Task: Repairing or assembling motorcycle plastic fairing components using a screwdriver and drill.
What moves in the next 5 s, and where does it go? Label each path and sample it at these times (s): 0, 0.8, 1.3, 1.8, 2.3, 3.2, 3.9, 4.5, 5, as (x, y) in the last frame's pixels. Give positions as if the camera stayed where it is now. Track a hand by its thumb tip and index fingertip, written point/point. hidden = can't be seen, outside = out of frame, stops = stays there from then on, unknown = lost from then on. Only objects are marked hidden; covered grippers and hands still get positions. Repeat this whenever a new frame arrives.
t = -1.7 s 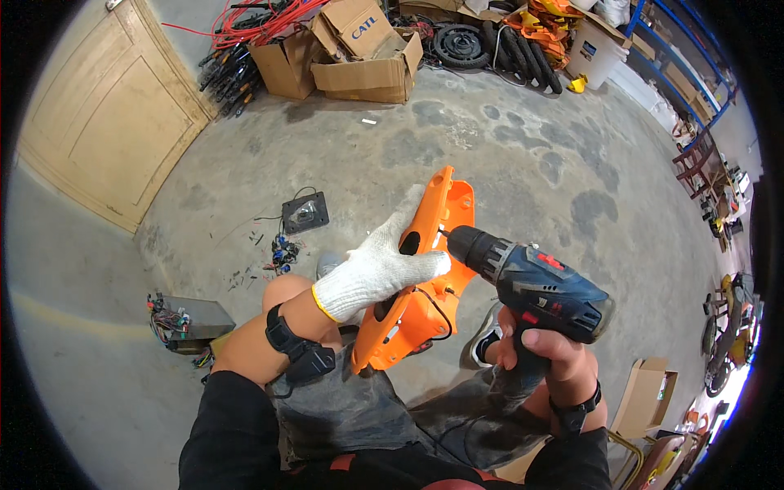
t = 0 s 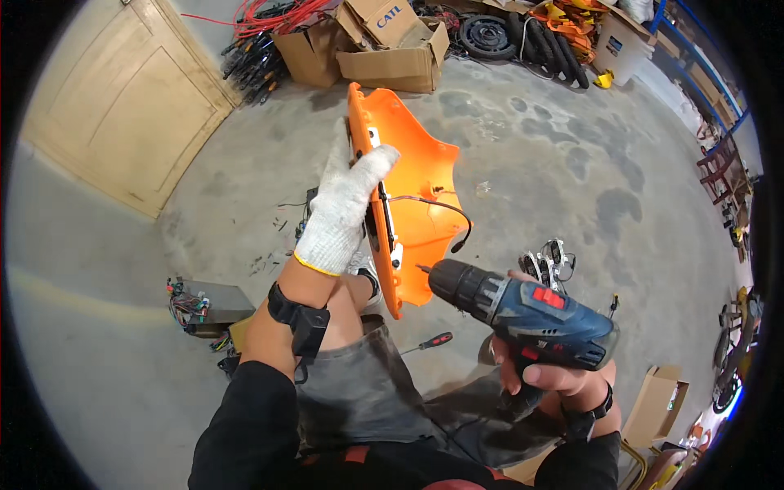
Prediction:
orange plastic fairing: (402, 196) (408, 200) (415, 203) (422, 206) (422, 208) (428, 213) (421, 205) (412, 199) (411, 200)
blue cordless drill: (534, 321) (514, 321) (514, 323) (512, 327) (510, 330) (505, 339) (513, 323) stops
left hand: (393, 156)/(375, 133) (400, 161)/(366, 128) (412, 164)/(373, 135) (420, 169)/(379, 137) (420, 169)/(383, 139) (427, 177)/(399, 145) (419, 166)/(382, 136) (409, 162)/(373, 133) (410, 162)/(368, 133)
right hand: (526, 378)/(512, 273) (504, 375)/(486, 282) (504, 378)/(486, 285) (499, 386)/(484, 289) (498, 382)/(485, 288) (495, 393)/(481, 296) (501, 375)/(481, 297) (500, 373)/(482, 300) (502, 368)/(481, 305)

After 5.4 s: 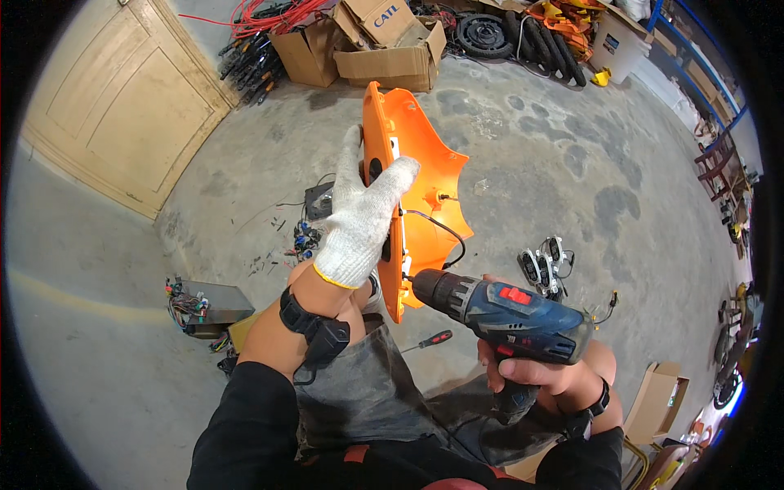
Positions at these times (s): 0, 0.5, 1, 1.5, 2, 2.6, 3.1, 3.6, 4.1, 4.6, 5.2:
orange plastic fairing: (413, 200) (414, 200) (414, 201) (414, 201) (416, 202) (415, 202) (416, 203) (415, 205) (419, 208) (420, 206) (436, 216)
left hand: (412, 160)/(373, 133) (410, 162)/(371, 135) (409, 163)/(368, 137) (408, 162)/(369, 136) (412, 163)/(376, 136) (412, 163)/(372, 138) (410, 166)/(369, 139) (409, 165)/(378, 139) (413, 167)/(382, 137) (417, 174)/(380, 137) (396, 166)/(419, 167)

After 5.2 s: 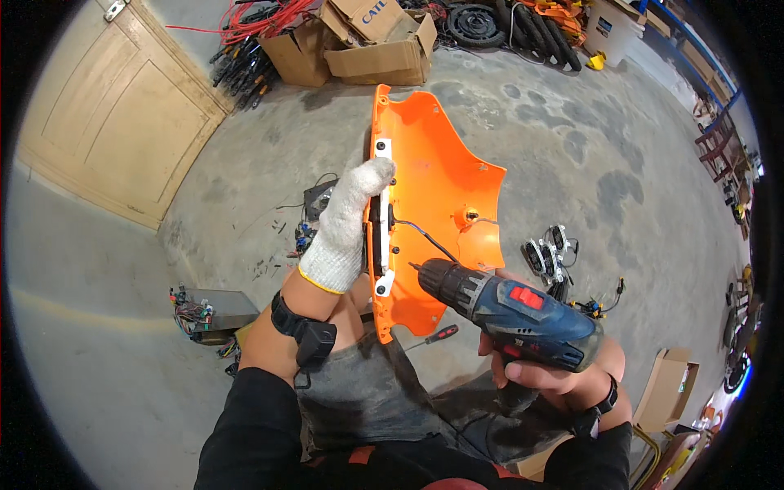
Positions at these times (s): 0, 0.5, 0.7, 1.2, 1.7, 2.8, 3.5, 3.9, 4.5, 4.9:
orange plastic fairing: (429, 211) (451, 216) stops
blue cordless drill: (521, 318) (516, 310) (517, 309) (513, 310) (504, 322) (507, 318) stops
left hand: (384, 162)/(409, 161) (420, 191)/(413, 153) (419, 190)/(410, 151) (420, 186)/(406, 147) (421, 188)/(402, 141) (426, 189)/(410, 145) (428, 190)/(408, 146) (433, 189)/(406, 144) (427, 191)/(413, 146) (433, 187)/(407, 143)

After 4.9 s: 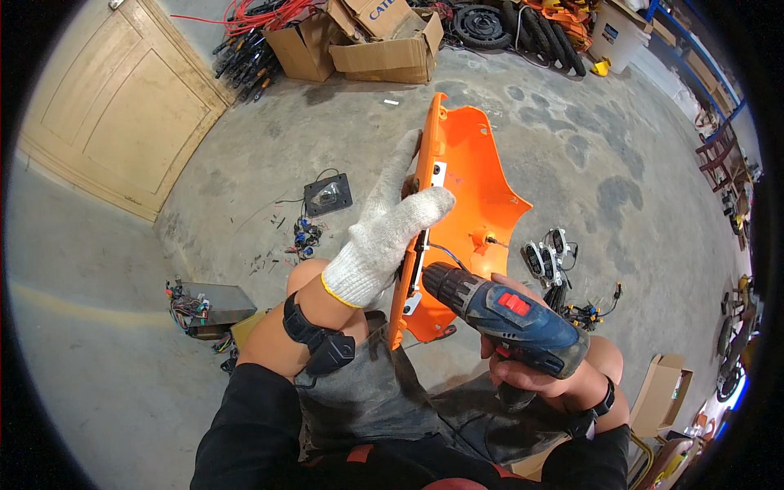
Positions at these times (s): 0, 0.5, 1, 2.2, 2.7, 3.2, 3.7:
orange plastic fairing: (459, 220) (458, 223) (462, 219) (481, 194) (483, 175) (478, 163) (470, 166)
blue cordless drill: (513, 321) (507, 326) (516, 322) (539, 293) (536, 269) (550, 264) (543, 258)
left hand: (445, 192)/(417, 145) (446, 193)/(419, 147) (448, 192)/(421, 144) (468, 152)/(464, 97) (461, 129)/(477, 116) (476, 128)/(444, 96) (478, 134)/(445, 99)
right hand: (498, 372)/(494, 282) (494, 380)/(492, 285) (499, 373)/(500, 286) (520, 328)/(511, 301) (515, 311)/(509, 260) (536, 307)/(518, 267) (541, 293)/(514, 262)

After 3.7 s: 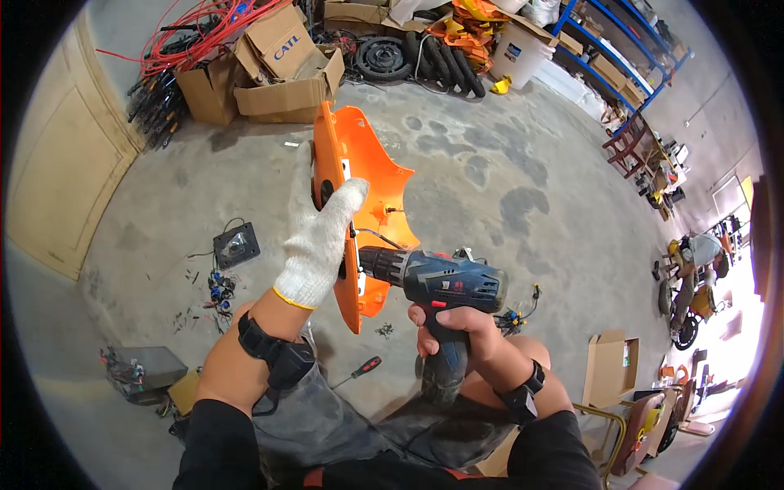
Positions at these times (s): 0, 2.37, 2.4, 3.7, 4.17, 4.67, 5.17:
orange plastic fairing: (359, 211) (369, 291) (369, 293) (332, 203) (310, 221) (312, 234) (379, 233)
blue cordless drill: (441, 284) (430, 312) (431, 313) (590, 317) (508, 358) hidden hidden
left hand: (362, 181)/(333, 148) (384, 231)/(368, 215) (390, 238)/(372, 221) (279, 132)/(293, 157) (249, 151)/(281, 142) (245, 166)/(262, 174) (303, 167)/(341, 180)
right hand: (444, 317)/(414, 293) (433, 352)/(409, 321) (432, 353)/(408, 322) (573, 353)/(570, 303) (500, 371)/(525, 344) (457, 400)/(483, 375) (483, 359)/(491, 351)

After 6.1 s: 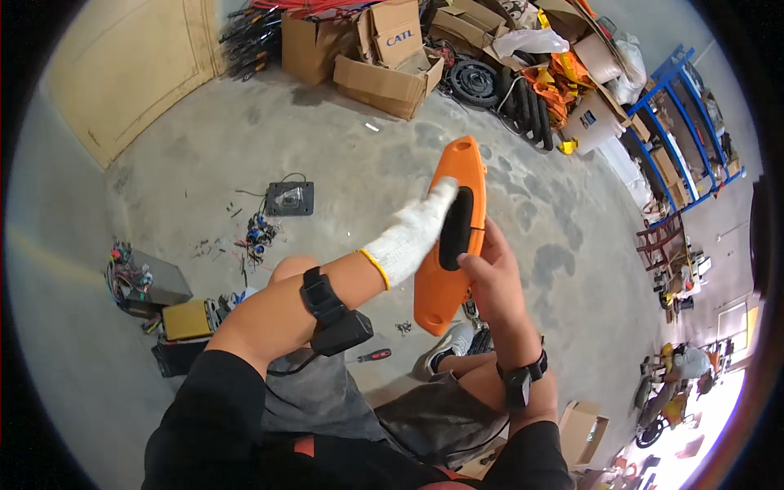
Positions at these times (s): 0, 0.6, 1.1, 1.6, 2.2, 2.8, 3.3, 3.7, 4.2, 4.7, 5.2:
orange plastic fairing: (451, 235) (482, 229) (522, 221) (514, 200) (477, 187) (416, 158) (327, 140) (296, 135) (301, 134) (308, 136) (408, 148)
small dark screw: hidden hidden hidden hidden hidden hidden hidden (349, 271) (350, 276) (351, 282) (397, 274)
left hand: (452, 179)/(448, 196) (452, 181)/(455, 199) (450, 184)/(442, 196) (489, 219)/(488, 224) (455, 169)/(464, 167) (445, 164)/(437, 152) (362, 131)/(345, 121) (302, 129)/(293, 121) (290, 139)/(302, 135) (313, 137)/(313, 131) (429, 158)/(425, 144)
right hand: (460, 257)/(467, 209) (519, 217)/(495, 212) (565, 223)/(543, 206) (538, 220)/(535, 204) (519, 230)/(502, 215) (452, 245)/(437, 240) (396, 290)/(400, 290) (365, 279)/(374, 276) (353, 271)/(357, 270) (352, 277)/(357, 277) (493, 230)/(493, 234)

